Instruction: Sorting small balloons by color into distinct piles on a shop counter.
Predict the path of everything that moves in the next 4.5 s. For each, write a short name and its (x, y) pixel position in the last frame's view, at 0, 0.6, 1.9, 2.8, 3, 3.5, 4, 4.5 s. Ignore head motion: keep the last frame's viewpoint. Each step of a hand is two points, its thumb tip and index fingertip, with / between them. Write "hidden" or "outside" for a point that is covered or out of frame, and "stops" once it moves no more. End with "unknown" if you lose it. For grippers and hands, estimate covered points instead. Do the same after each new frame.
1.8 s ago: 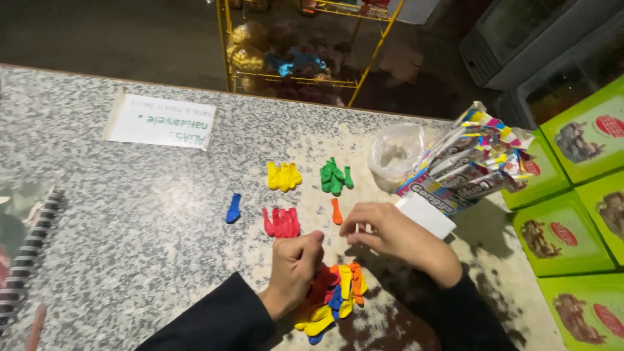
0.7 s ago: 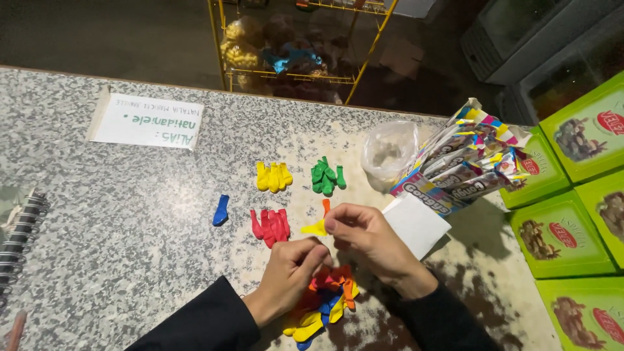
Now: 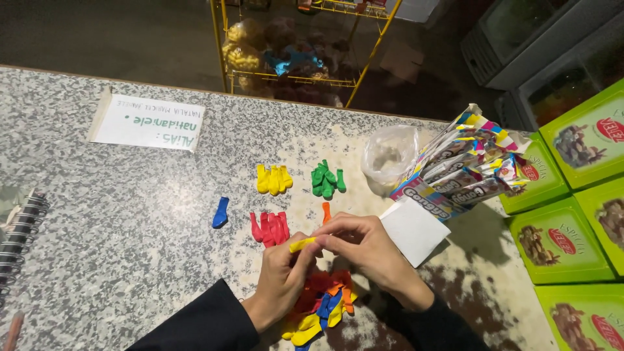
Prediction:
yellow balloon: (302, 245) (323, 237) (320, 232) (319, 231) (321, 213) (271, 180) hidden hidden
left hand: (316, 244)/(316, 261) (322, 250)/(311, 274) (331, 257)/(334, 256) (323, 245)/(317, 264) (324, 244)/(330, 249) (321, 246)/(315, 275) (310, 237)/(314, 269) (302, 230)/(311, 261)
right hand: (317, 238)/(311, 239) (330, 220)/(328, 222) (318, 243)/(323, 225) (318, 231)/(339, 236) (328, 201)/(344, 206) (263, 171)/(271, 164) (327, 198)/(326, 193) (319, 290)/(328, 283)

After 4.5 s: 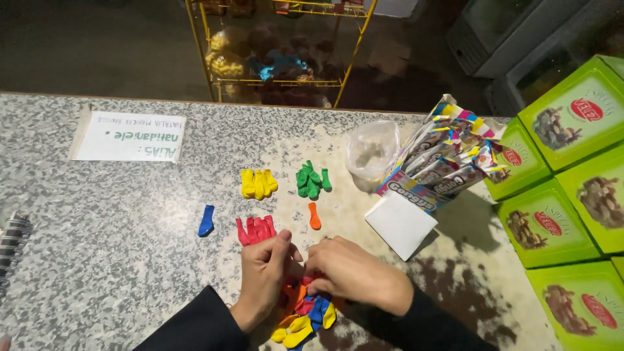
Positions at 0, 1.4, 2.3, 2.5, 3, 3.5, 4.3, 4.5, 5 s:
red balloon: (308, 282) (309, 249) (300, 243) (298, 240) (305, 258) (320, 247) (261, 241) (259, 236) hidden
left hand: (286, 233)/(299, 264) (293, 243)/(302, 262) (295, 247)/(301, 264) (294, 242)/(299, 261) (302, 247)/(301, 265) (304, 245)/(306, 261) (335, 310)/(306, 315) (333, 310)/(308, 315) (308, 252)/(308, 258)
right hand: (309, 292)/(318, 284) (302, 245)/(302, 246) (303, 232)/(291, 235) (297, 254)/(289, 243) (309, 268)/(311, 264) (337, 245)/(341, 242) (277, 229)/(274, 240) (265, 226)/(264, 229) (319, 254)/(316, 247)

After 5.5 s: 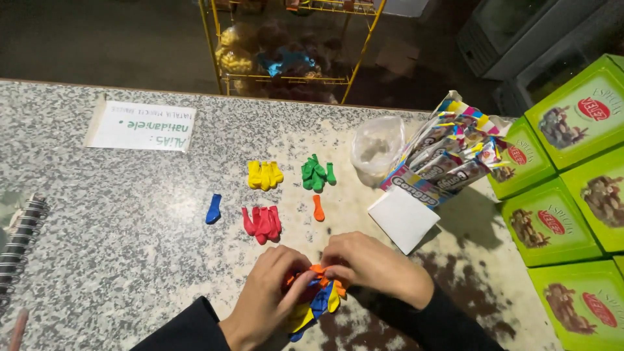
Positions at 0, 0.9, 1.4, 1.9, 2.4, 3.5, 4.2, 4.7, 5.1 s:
orange balloon: (317, 271) (306, 247) (333, 225) (312, 248) (309, 251) (299, 250) (330, 215) (327, 206) (330, 207)
left hand: (313, 273)/(307, 271) (310, 253)/(306, 254) (311, 256)/(308, 260) (308, 253)/(305, 252) (306, 255)/(312, 242) (302, 256)/(296, 276) (317, 264)/(312, 274) (316, 265)/(316, 276) (318, 267)/(316, 279)
right hand: (326, 274)/(331, 272) (304, 251)/(302, 244) (360, 198)/(355, 193) (323, 242)/(323, 248) (309, 250)/(315, 240) (305, 247)/(296, 239) (334, 207)/(331, 209) (327, 213)/(326, 208) (326, 224)/(319, 212)

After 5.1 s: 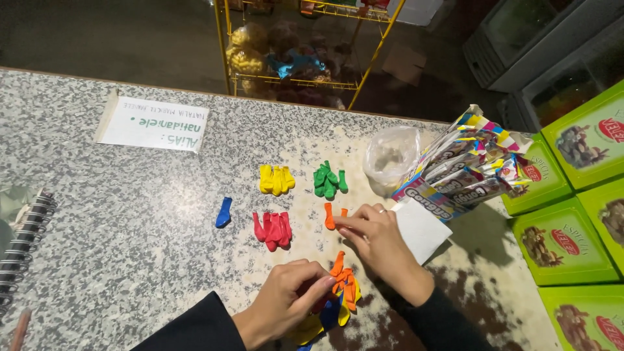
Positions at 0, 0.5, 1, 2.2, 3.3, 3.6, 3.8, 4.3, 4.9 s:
orange balloon: (337, 264) (337, 264) (337, 264) (349, 243) (321, 250) (317, 246) (316, 249) (321, 247) (325, 249)
left hand: (333, 278)/(330, 290) (334, 279)/(331, 293) (326, 273)/(321, 289) (333, 275)/(329, 281) (318, 258)/(323, 266) (316, 259)/(321, 263) (311, 257)/(318, 265) (306, 252)/(310, 265) (329, 271)/(327, 273)
right hand: (339, 233)/(331, 220) (340, 242)/(332, 229) (347, 234)/(342, 225) (372, 219)/(367, 208) (322, 250)/(316, 252) (319, 256)/(313, 255) (311, 264)/(308, 253) (329, 242)/(326, 241) (321, 253)/(320, 247)

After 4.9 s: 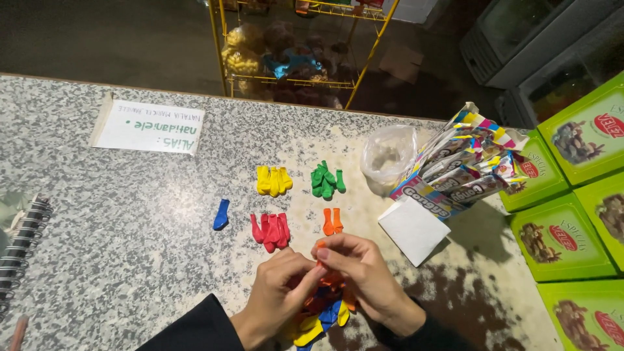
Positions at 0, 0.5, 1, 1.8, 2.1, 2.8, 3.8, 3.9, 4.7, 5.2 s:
orange balloon: (321, 250) (345, 227) stops
orange balloon: hidden hidden hidden (324, 267) (327, 253) (327, 254) (310, 245) (310, 248) (321, 252) (357, 220)
left hand: (326, 271)/(324, 274) (317, 263)/(324, 270) (300, 252)/(313, 267) (322, 268)/(323, 251) (322, 268)/(324, 262) (322, 268)/(323, 266) (311, 255)/(315, 261) (311, 257)/(315, 263) (323, 271)/(323, 273) (306, 257)/(319, 259)
right hand: (318, 254)/(317, 247) (342, 226)/(344, 224) (349, 219)/(349, 208) (324, 270)/(322, 266) (323, 262)/(321, 242) (333, 242)/(338, 237) (312, 258)/(308, 250) (313, 259)/(312, 253) (317, 257)/(318, 256) (353, 215)/(361, 204)

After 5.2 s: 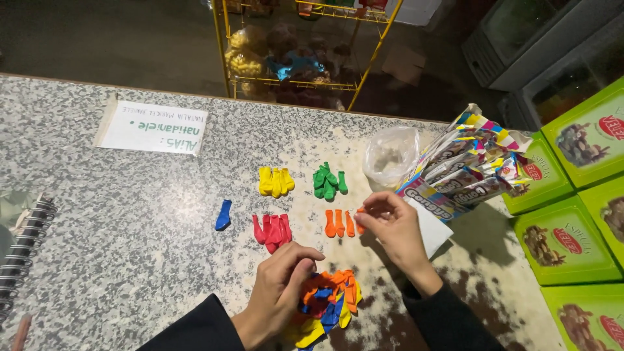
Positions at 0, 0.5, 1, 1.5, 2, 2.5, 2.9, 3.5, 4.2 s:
orange balloon: hidden hidden (335, 272) (325, 280) (331, 278) (339, 269) (323, 265) (322, 250) (323, 250)
left hand: (308, 258)/(322, 260) (303, 255)/(322, 259) (292, 245)/(310, 249) (299, 248)/(310, 250) (332, 277)/(329, 279) (335, 282)/(327, 290) (324, 272)/(324, 278) (311, 261)/(308, 277) (316, 261)/(318, 268)
right hand: (356, 217)/(364, 206) (345, 215)/(348, 204) (314, 279)/(322, 276) (323, 273)/(320, 270) (331, 282)/(324, 269) (341, 271)/(345, 260) (325, 291)/(321, 255) (335, 234)/(330, 239) (326, 257)/(326, 260)

